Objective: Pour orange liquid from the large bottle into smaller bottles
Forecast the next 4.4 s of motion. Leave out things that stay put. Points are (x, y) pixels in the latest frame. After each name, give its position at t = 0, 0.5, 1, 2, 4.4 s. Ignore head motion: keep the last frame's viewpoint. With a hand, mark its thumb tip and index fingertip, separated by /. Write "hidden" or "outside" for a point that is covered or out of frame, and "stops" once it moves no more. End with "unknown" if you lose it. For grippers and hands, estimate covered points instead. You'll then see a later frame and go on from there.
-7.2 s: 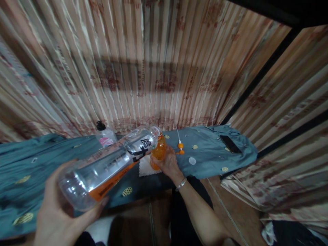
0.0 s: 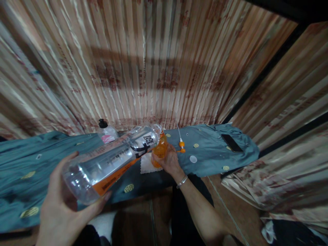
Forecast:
large clear bottle with orange label: (112, 164) (113, 164) (121, 160) (134, 158) (108, 159)
left hand: (112, 185)/(75, 151) (110, 185)/(79, 155) (115, 184)/(92, 160) (128, 185)/(121, 169) (114, 191)/(99, 185)

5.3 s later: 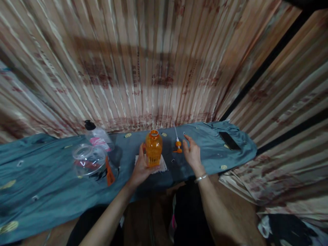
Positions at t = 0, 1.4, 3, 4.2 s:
orange pump cap with white tube: (178, 145) (179, 139) (154, 124) (154, 130)
right hand: (183, 140)/(182, 135) (180, 140)/(176, 138) (148, 134)/(150, 136) (146, 142)/(150, 138)

